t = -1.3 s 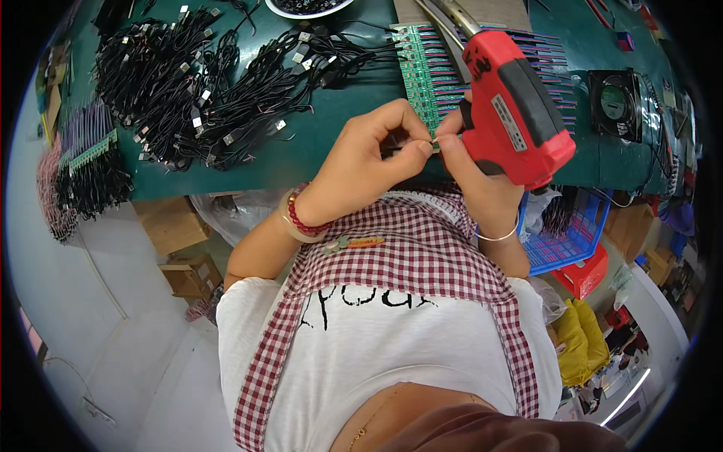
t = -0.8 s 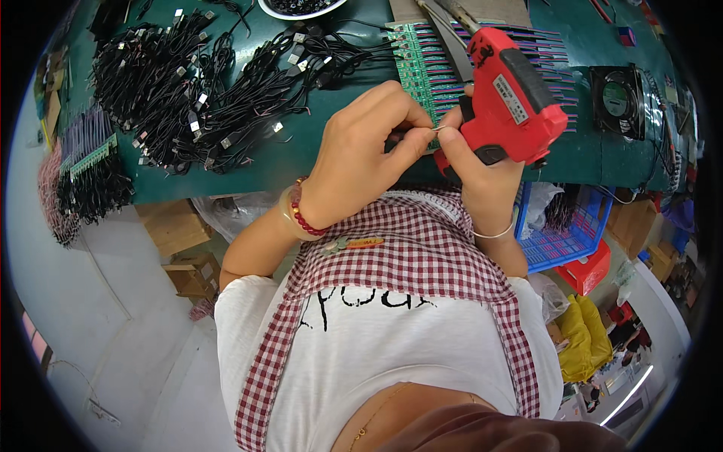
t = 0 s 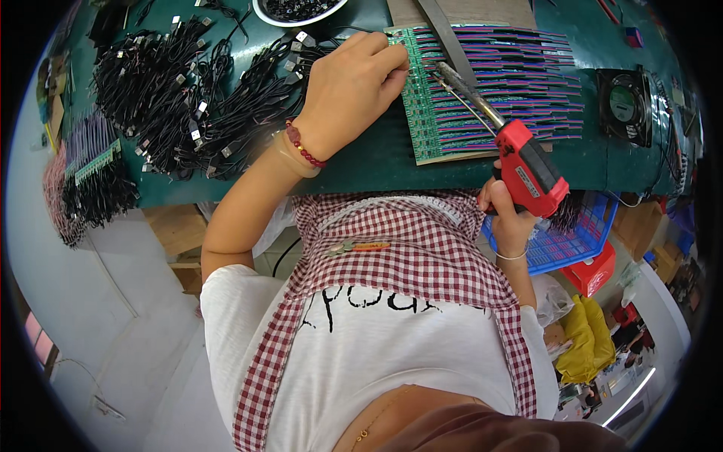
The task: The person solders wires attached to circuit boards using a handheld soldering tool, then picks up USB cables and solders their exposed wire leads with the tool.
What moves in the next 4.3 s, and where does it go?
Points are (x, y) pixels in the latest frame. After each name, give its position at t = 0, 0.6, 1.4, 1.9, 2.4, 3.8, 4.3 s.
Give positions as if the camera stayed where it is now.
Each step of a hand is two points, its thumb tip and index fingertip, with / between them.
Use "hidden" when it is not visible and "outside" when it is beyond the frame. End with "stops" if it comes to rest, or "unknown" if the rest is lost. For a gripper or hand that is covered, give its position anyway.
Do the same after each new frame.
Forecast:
red soldering gun: (521, 156) (515, 159) (519, 166) (514, 167) (514, 166) (579, 158) (526, 111)
black USB cable: hidden hidden hidden hidden hidden (268, 67) (343, 76)
left hand: (400, 70)/(396, 69) (405, 64)/(399, 61) (403, 62)/(397, 61) (401, 66)/(398, 62) (403, 66)/(399, 61) (273, 71)/(269, 67) (362, 82)/(347, 46)
right hand: (493, 183)/(500, 162) (490, 185)/(491, 176) (491, 189)/(497, 169) (485, 190)/(490, 176) (488, 190)/(494, 169) (544, 174)/(546, 147) (449, 147)/(475, 102)

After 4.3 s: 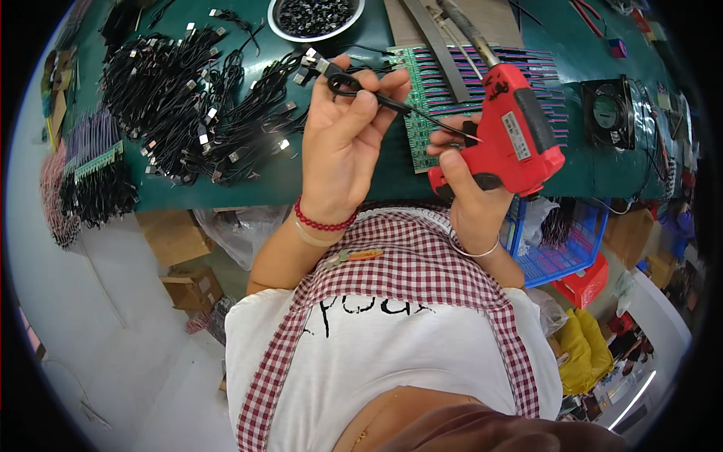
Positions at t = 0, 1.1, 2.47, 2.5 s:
red soldering gun: (514, 119) (545, 135) (511, 110) (512, 109)
black USB cable: (352, 88) hidden (413, 155) (414, 154)
left hand: (370, 94)/(356, 61) (394, 124)/(390, 116) (429, 148)/(425, 143) (430, 149)/(426, 143)
right hand: (446, 153)/(469, 113) (491, 155)/(509, 124) (452, 148)/(459, 132) (453, 147)/(460, 132)

